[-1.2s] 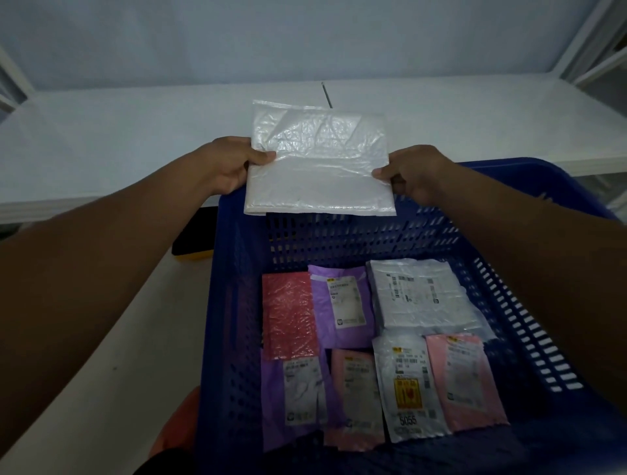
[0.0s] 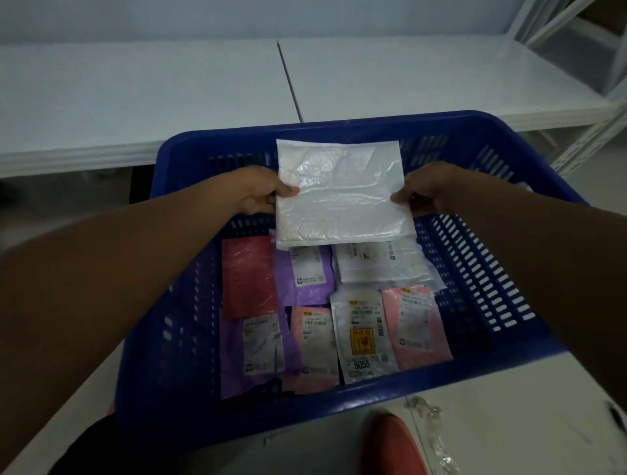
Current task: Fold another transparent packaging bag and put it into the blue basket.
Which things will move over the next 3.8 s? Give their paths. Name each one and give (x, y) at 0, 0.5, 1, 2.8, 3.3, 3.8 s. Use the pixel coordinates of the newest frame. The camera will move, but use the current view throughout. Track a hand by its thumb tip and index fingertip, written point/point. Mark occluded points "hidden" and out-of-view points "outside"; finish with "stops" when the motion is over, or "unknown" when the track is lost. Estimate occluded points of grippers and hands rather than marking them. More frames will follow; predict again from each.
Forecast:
folded translucent white packaging bag: (342, 193) (366, 229) (351, 253) (279, 267) stops
left hand: (301, 194)/(301, 187) (321, 227)/(316, 221) (299, 253)/(295, 248) unknown
right hand: (392, 203)/(392, 196) (417, 239)/(420, 231) (406, 266)/(407, 265) (312, 261)/(306, 244) (304, 297)/(290, 254) (295, 270)/(297, 243)

